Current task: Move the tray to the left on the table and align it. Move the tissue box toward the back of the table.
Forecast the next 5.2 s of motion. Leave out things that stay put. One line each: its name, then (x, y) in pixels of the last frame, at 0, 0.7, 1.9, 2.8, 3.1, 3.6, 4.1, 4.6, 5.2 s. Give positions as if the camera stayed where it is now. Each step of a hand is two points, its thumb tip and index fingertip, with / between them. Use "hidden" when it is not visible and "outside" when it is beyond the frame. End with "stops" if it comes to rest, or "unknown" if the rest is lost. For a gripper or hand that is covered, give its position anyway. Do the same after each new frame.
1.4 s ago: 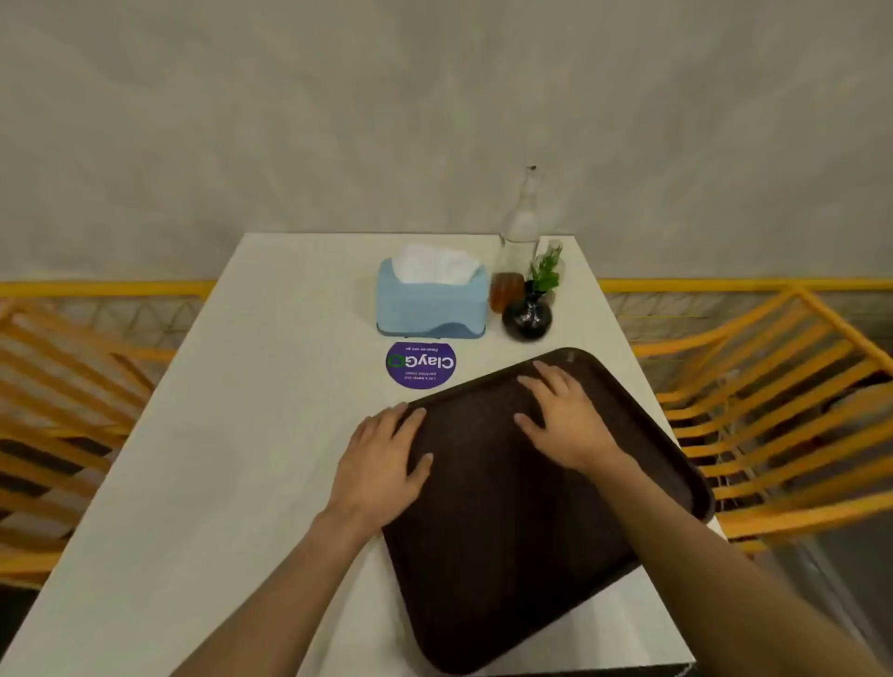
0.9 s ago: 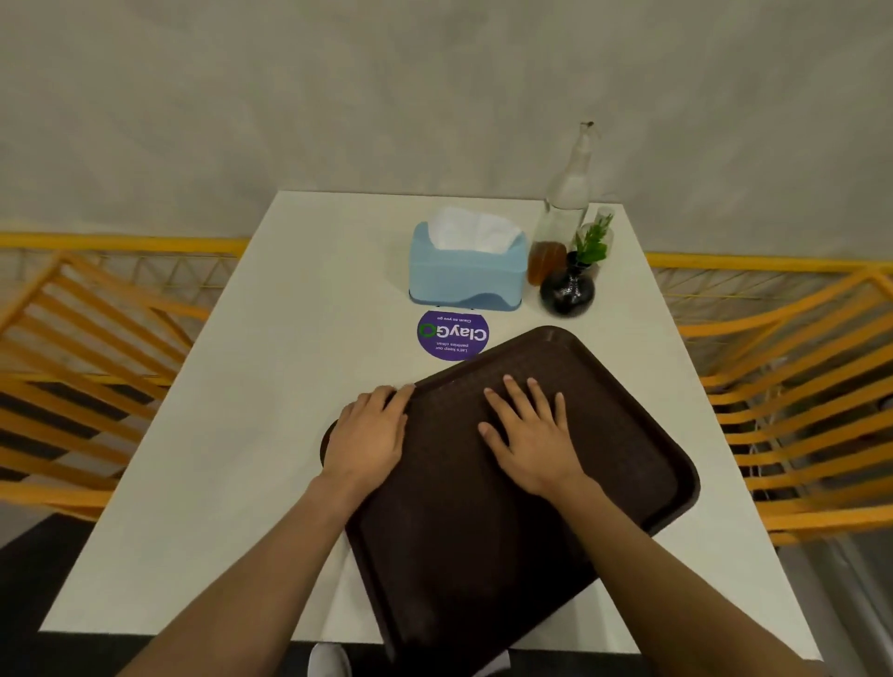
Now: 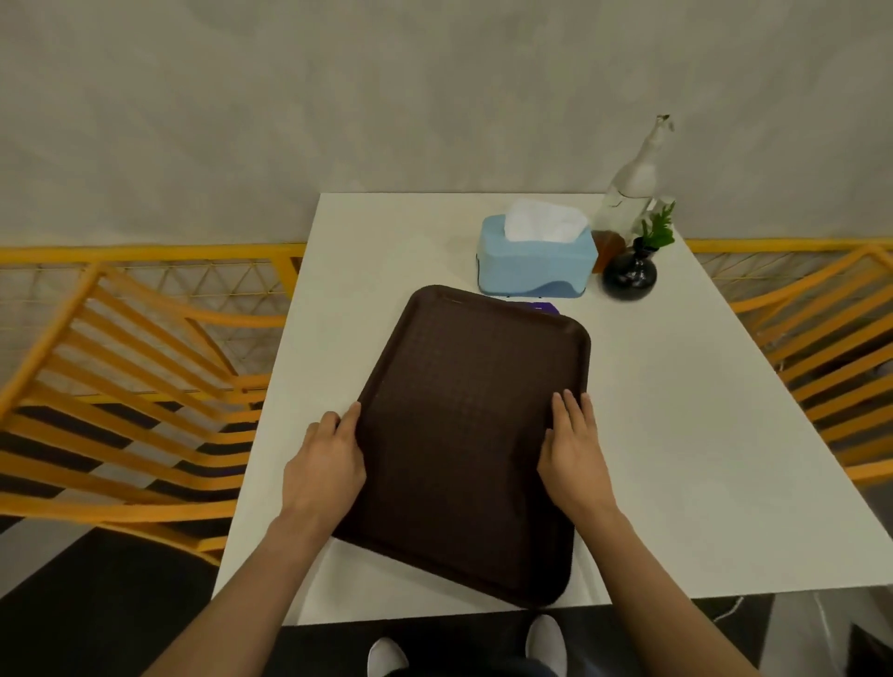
dark brown tray: (467, 433) (460, 435) (385, 380) (389, 391) (390, 397) (382, 381) stops
left hand: (354, 446)/(351, 409) (379, 441)/(356, 398) (315, 399)/(275, 359) (319, 411)/(277, 369) (318, 414)/(275, 371) (315, 393)/(285, 353) (467, 299)/(432, 260) (526, 270)/(470, 230) (526, 277)/(492, 247)
right hand: (554, 429)/(562, 394) (562, 433)/(570, 410) (451, 383)/(488, 347) (458, 396)/(493, 357) (456, 397)/(492, 359) (498, 376)/(518, 360) (569, 286)/(589, 262) (565, 274)/(594, 241) (559, 280)/(585, 246)

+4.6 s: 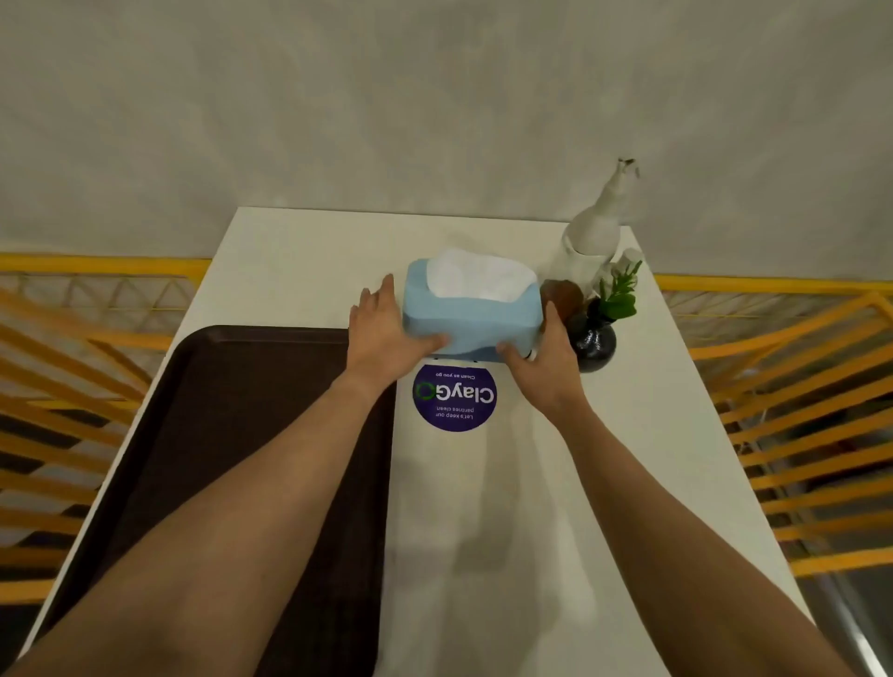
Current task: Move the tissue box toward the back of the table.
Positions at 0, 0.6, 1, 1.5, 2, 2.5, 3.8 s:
light blue tissue box: (473, 307) (471, 306) (433, 276) (304, 245) (261, 217) (275, 220) (282, 205)
left hand: (449, 337)/(387, 279) (453, 342)/(417, 298) (409, 314)/(375, 266) (269, 281)/(238, 234) (226, 247)/(202, 206) (247, 245)/(226, 209) (251, 225)/(228, 186)
right hand: (500, 342)/(541, 301) (495, 345)/(530, 304) (463, 319)/(496, 278) (331, 284)/(369, 241) (275, 245)/(318, 211) (287, 239)/(325, 212) (298, 226)/(329, 195)

